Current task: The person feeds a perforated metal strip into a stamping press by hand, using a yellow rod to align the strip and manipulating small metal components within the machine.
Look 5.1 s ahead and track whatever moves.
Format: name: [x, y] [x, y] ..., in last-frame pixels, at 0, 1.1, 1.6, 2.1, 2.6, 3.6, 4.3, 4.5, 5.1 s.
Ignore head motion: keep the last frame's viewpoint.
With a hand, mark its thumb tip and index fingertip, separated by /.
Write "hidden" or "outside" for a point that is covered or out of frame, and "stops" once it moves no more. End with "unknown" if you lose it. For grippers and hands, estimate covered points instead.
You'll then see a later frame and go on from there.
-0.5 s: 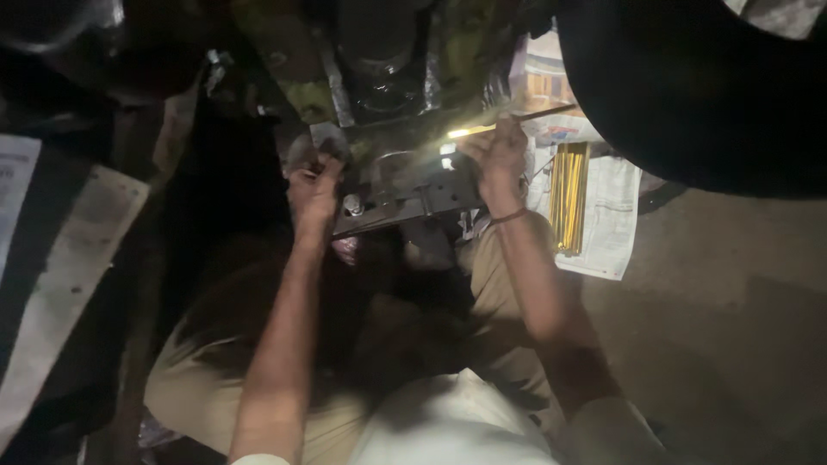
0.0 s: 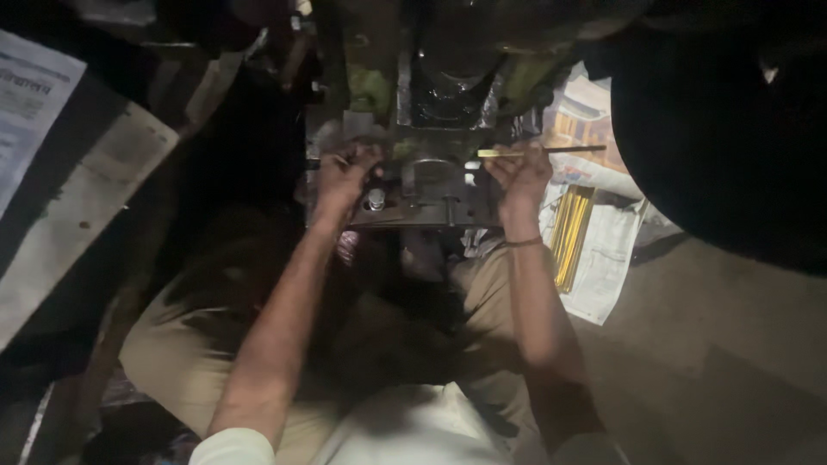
left hand: [377, 152]/[378, 152] [361, 148]/[359, 160] [368, 148]/[373, 159] [361, 146]/[369, 157] [355, 146]/[359, 156] [368, 146]/[381, 153] [367, 147]/[378, 157] [366, 145]/[377, 159] [376, 144]/[388, 157]

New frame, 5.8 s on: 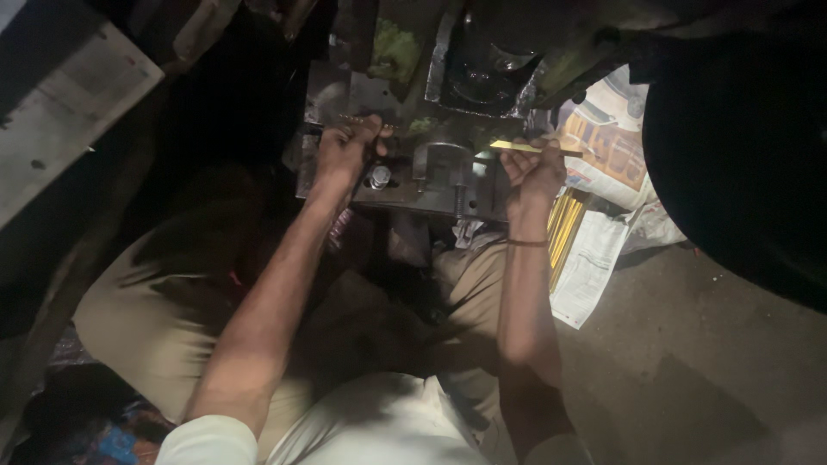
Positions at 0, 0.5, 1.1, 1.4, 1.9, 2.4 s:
right hand: [557, 144]/[537, 143] [554, 143]/[532, 146] [549, 145]/[528, 145] [550, 145]/[530, 146] [544, 145]/[524, 145] [539, 142]/[524, 144]

